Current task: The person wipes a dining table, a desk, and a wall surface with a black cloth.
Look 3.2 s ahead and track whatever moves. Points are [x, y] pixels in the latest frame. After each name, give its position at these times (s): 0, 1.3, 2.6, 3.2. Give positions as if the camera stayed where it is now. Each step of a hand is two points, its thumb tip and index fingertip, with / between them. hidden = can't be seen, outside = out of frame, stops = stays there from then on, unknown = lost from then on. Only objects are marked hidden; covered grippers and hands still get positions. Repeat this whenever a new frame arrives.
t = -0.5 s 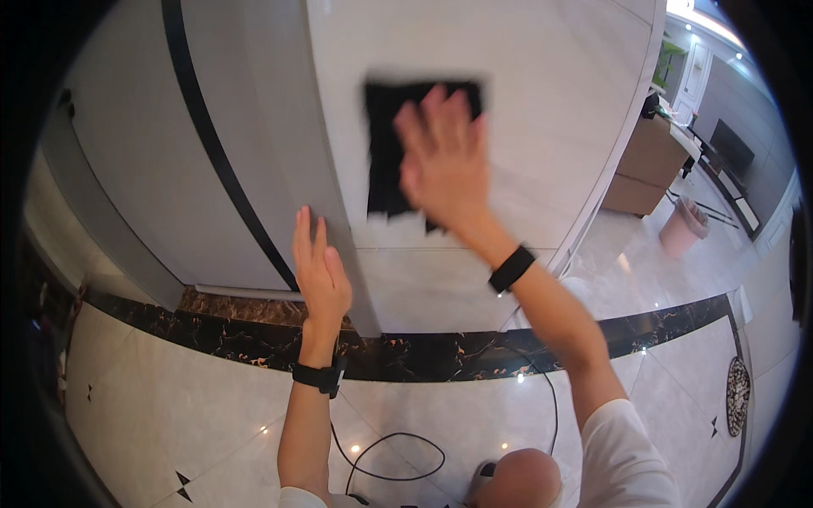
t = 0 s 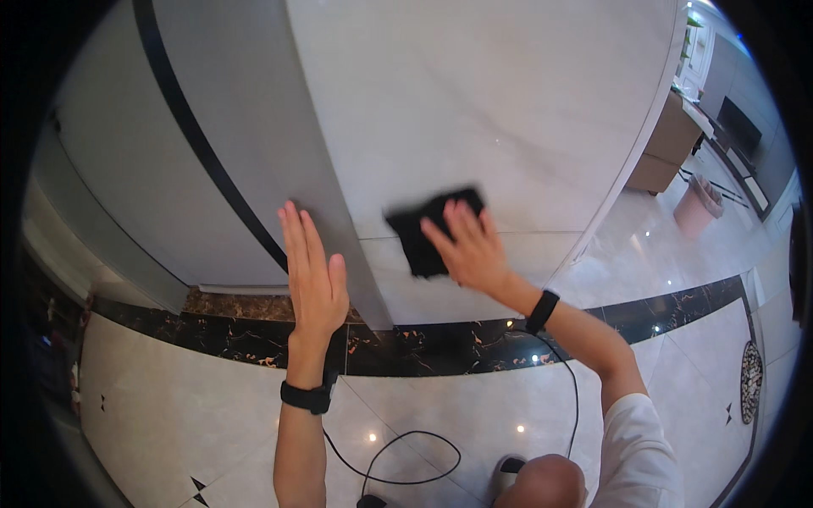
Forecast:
black cloth: [436, 230] [456, 304] [479, 101] [520, 291]
left hand: [337, 252]/[302, 209] [359, 257]/[317, 210] [360, 223]/[318, 186] [321, 256]/[286, 217]
right hand: [446, 248]/[423, 222] [470, 315]/[449, 301] [442, 112]/[469, 45] [501, 295]/[526, 278]

